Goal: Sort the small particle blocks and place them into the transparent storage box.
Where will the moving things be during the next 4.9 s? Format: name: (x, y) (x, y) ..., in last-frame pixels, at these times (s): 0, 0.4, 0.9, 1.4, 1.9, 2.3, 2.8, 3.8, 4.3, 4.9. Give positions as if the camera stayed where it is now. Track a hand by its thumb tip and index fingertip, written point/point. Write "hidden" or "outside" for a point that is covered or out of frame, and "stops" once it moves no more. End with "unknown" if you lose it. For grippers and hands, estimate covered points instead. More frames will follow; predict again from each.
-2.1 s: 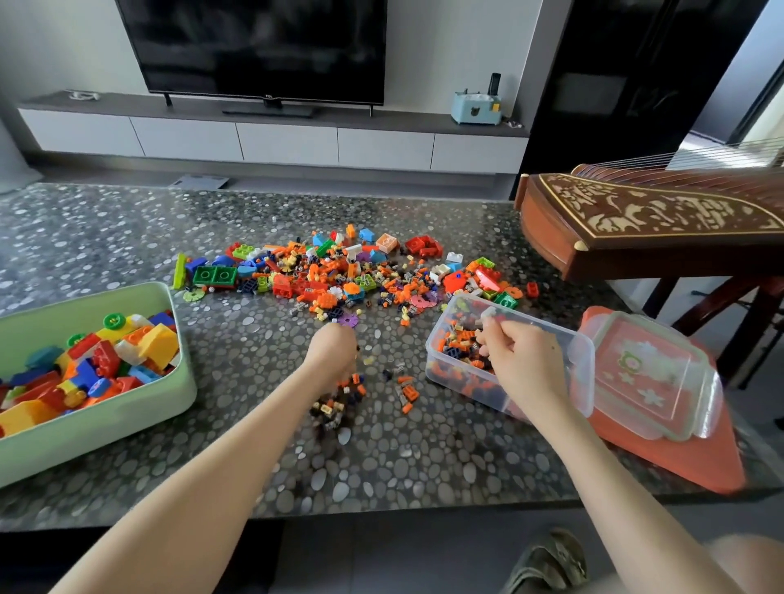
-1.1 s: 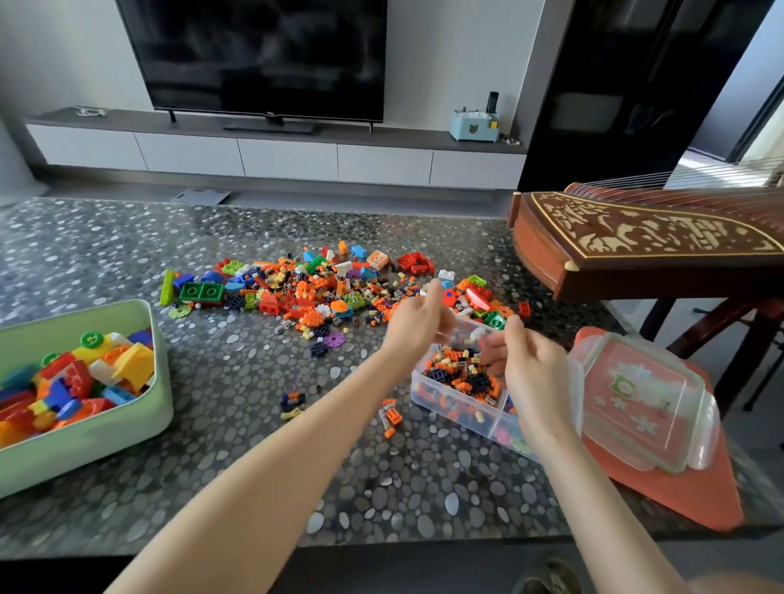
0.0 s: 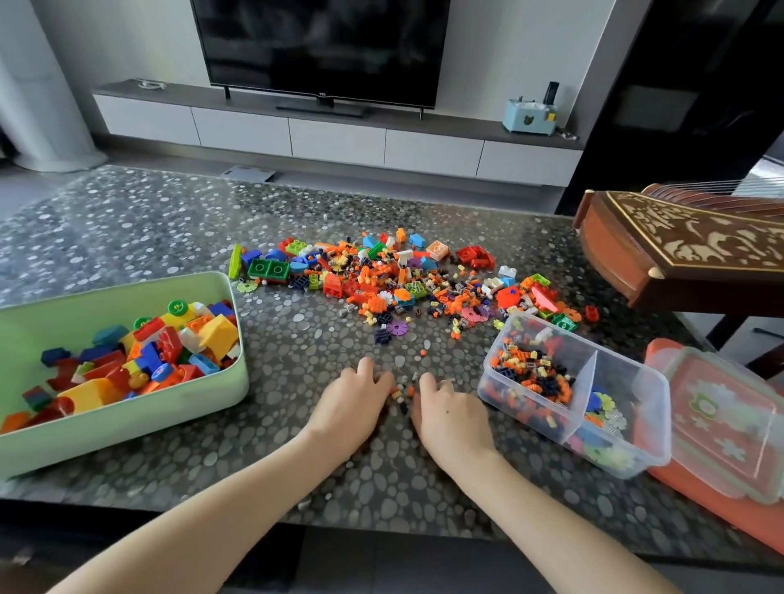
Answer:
handful of tiny orange and black blocks: (397, 396) (392, 397) (370, 340) (542, 353) hidden hidden hidden hidden hidden hidden
handful of tiny dark blocks: hidden hidden hidden hidden (424, 400) (392, 379) (379, 375) (359, 328) (468, 298) hidden
left hand: (375, 385)/(379, 375) (367, 377)/(374, 369) (374, 325)/(377, 327) (531, 340)/(543, 347) (422, 332)/(398, 335) (402, 401)/(369, 354) (379, 369)/(368, 373) (379, 318)/(373, 319) (478, 298)/(472, 299) (493, 318)/(494, 329)
right hand: (431, 415)/(434, 396) (430, 422)/(426, 404) (423, 379)/(435, 383) (555, 340)/(538, 349) (443, 406)/(460, 397) (386, 379)/(419, 342) (443, 428)/(438, 410) (441, 374)/(441, 369) (547, 306)/(547, 325) (552, 309)/(559, 344)

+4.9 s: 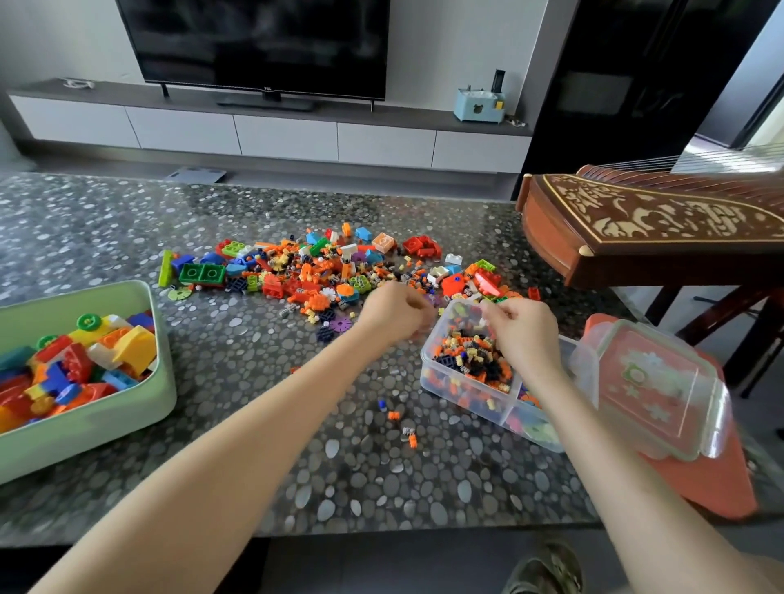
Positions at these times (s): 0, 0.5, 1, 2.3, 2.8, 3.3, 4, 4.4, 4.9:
left hand: (429, 306)/(432, 317) (338, 379)/(299, 346) (344, 364)/(361, 347) (391, 308)/(392, 320) (390, 363)/(359, 337) (325, 357)/(327, 344) (441, 304)/(424, 329) (360, 307)/(339, 303) (339, 316)/(327, 314)
right hand: (486, 292)/(495, 327) (372, 428)/(404, 409) (427, 475)/(421, 441) (492, 305)/(488, 334) (419, 461)/(432, 439) (370, 341)/(367, 342) (483, 321)/(476, 323) (485, 321)/(470, 318) (410, 340)/(396, 334)

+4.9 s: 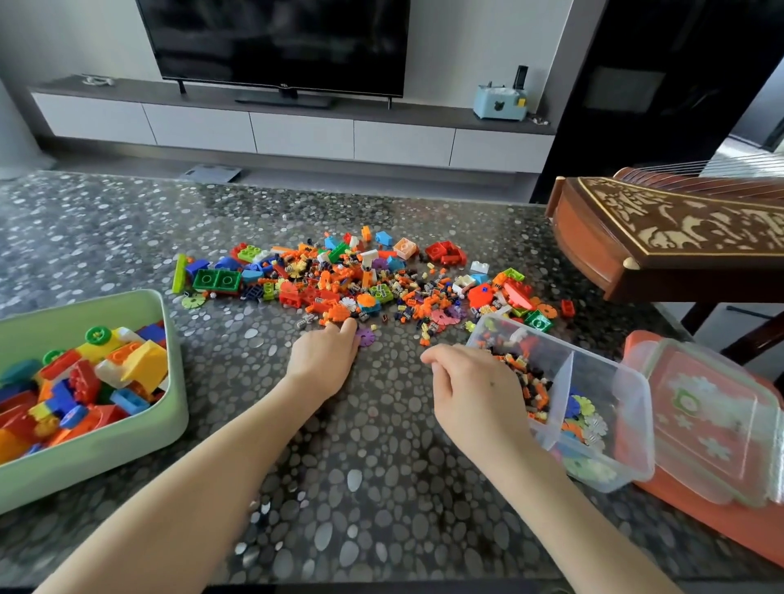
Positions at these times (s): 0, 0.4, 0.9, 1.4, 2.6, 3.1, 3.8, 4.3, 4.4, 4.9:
transparent divided storage box: (555, 399) (555, 399) (555, 399) (555, 399) (555, 399) (555, 399) (555, 399) (555, 399) (555, 399) (701, 404)
left hand: (358, 330)/(345, 328) (326, 314)/(320, 324) (319, 312)/(316, 324) (363, 313)/(359, 324) (524, 344)/(498, 336) (364, 396)/(333, 369) (411, 384)/(422, 370) (518, 337)/(496, 338) (519, 335)/(503, 344) (452, 309)/(444, 338)
right hand: (440, 364)/(424, 357) (399, 338)/(421, 306) (411, 339)/(416, 323) (410, 412)/(402, 377) (535, 348)/(523, 366) (422, 438)/(457, 417) (472, 416)/(491, 434) (510, 407)/(533, 424) (518, 413)/(537, 434) (663, 417)/(673, 433)

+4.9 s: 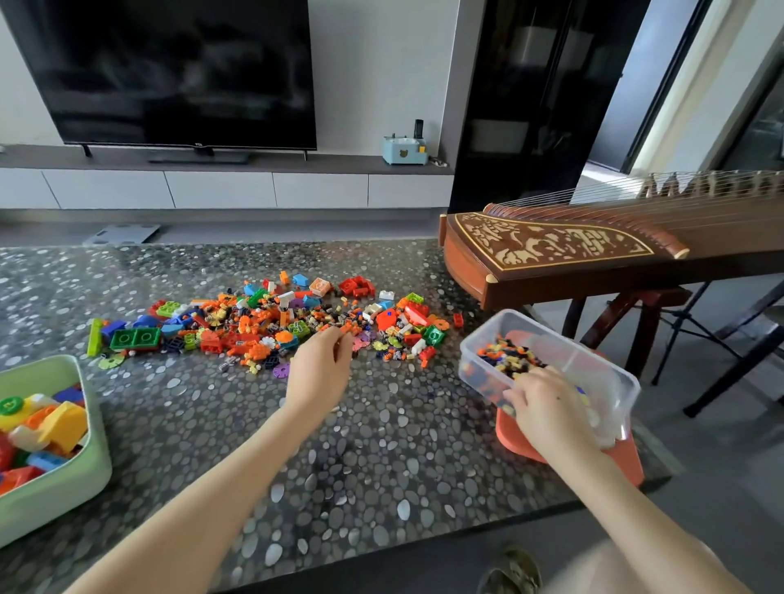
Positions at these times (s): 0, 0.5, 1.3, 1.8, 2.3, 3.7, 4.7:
green bin of large blocks: (47, 443) (47, 443) (47, 443) (47, 443) (47, 443) outside outside
heap of mixed colorful blocks: (349, 321) (349, 321) (362, 330) (346, 355) (311, 422) (284, 447) (284, 447)
long bright orange-red block: hidden (408, 319) (408, 319) (381, 344) (334, 413) (300, 423) (40, 415)
light blue brick: hidden hidden (376, 305) (348, 341) (289, 422) (254, 446) (254, 446)
white brick: hidden hidden hidden (332, 337) (282, 400) (246, 422) (246, 422)
large red and orange brick: hidden hidden hidden (364, 323) (314, 387) hidden (300, 411)
red half-round block: hidden hidden hidden hidden (306, 453) (273, 479) (273, 479)
left hand: (345, 332)/(343, 356) (346, 348)/(344, 342) (351, 272)/(349, 267) (350, 298)/(358, 303) (309, 349)/(319, 355) (96, 437)/(71, 426) (183, 381)/(198, 377)
right hand: (513, 390)/(520, 400) (419, 361)/(436, 340) (396, 293)/(400, 281) (370, 310)/(361, 311) (322, 366)/(312, 367) (284, 432)/(280, 410) (264, 392)/(264, 380)

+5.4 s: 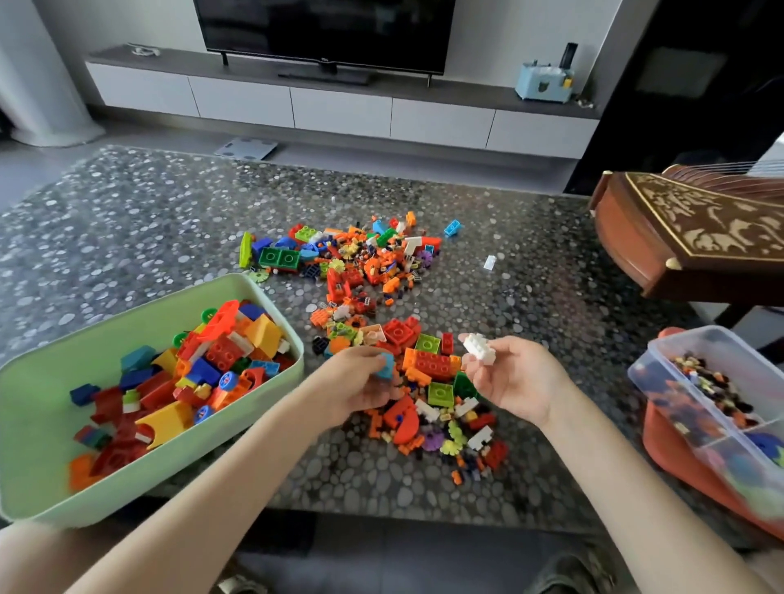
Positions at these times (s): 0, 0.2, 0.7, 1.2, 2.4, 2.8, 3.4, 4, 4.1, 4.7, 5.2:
white brick: (479, 349) (472, 362) hidden hidden (219, 398) stops
large red and orange brick: (429, 364) (429, 364) (429, 360) (439, 341) hidden (221, 329) (221, 329) (221, 329) (221, 329) hidden hidden
lime green square brick: (441, 394) (441, 394) (441, 394) (443, 382) hidden (231, 361) stops
red arch block: (398, 410) (398, 410) (398, 410) (398, 410) (398, 410) (404, 411) (394, 390) (399, 329) (397, 327) (213, 332) (185, 319)
small white brick: hidden hidden hidden (422, 405) (422, 405) (422, 405) (422, 394) (438, 341) (434, 341) hidden hidden
left hand: (383, 357)/(395, 356) (381, 353)/(396, 352) (436, 366)/(429, 338) (447, 342)/(428, 333) (262, 292)/(280, 273) (406, 412)/(407, 393) (402, 402)/(398, 370) (398, 310)/(398, 346) (398, 308)/(390, 337) (210, 353)/(219, 321) (342, 339)/(356, 321)
right hand: (480, 346)/(456, 339) (474, 355)/(453, 346) (453, 371)/(439, 359) (443, 382)/(450, 369) (389, 335)/(384, 329) (419, 361)/(424, 357) (421, 385)/(424, 385) (437, 341)/(428, 344) (432, 343)/(424, 348) (258, 336)/(243, 329) (377, 440)/(385, 405)

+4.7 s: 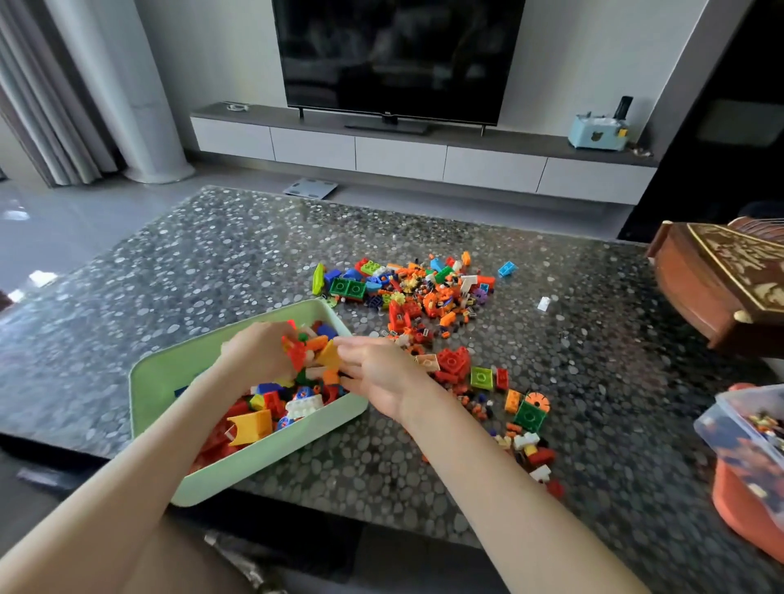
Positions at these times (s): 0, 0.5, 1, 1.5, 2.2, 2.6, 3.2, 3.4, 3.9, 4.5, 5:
lime green square brick: (481, 378) (481, 378) (481, 378) (481, 378) (481, 378) (481, 378) (481, 378) (481, 378) (487, 377) (423, 325) (306, 353)
red arch block: (295, 349) (274, 335) (274, 335) (274, 335) (274, 335) (274, 335) (274, 335) (274, 335) (274, 335) (274, 335) hidden
red half-round block: (465, 455) (467, 453) (538, 398) (576, 408) hidden hidden hidden hidden hidden hidden hidden
dark green square brick: (530, 416) (530, 416) (532, 414) (533, 412) (458, 354) (345, 342) (319, 341) (311, 341) (311, 341) (311, 341) hidden
green square brick: hidden hidden hidden hidden hidden (414, 347) (361, 353) (344, 355) (344, 355) hidden hidden
small orange brick: (512, 400) (512, 400) (512, 400) (512, 400) (512, 400) (513, 400) (514, 398) (515, 398) hidden hidden (373, 335)
small red brick: (501, 378) (501, 378) (501, 378) (501, 378) (501, 378) (501, 378) (501, 378) (501, 378) (501, 378) (502, 372) (349, 349)
left hand: (294, 366)/(301, 340) (408, 364)/(420, 349) (471, 395)/(471, 378) (536, 406)/(525, 394) (472, 357)/(461, 355) (349, 350)/(358, 341) (346, 337)/(362, 311) (428, 348)/(434, 336) (496, 383)/(482, 363) (431, 310)/(442, 325) (301, 358)/(321, 340)
right hand: (339, 355)/(325, 348) (436, 463)/(443, 431) (540, 382)/(524, 387) (552, 399)/(559, 399) (551, 416)/(535, 400) (401, 362)/(409, 349) (438, 343)/(433, 340) (501, 404)/(506, 381) (521, 364)/(524, 367) (497, 365)/(504, 363) (343, 346)/(353, 337)

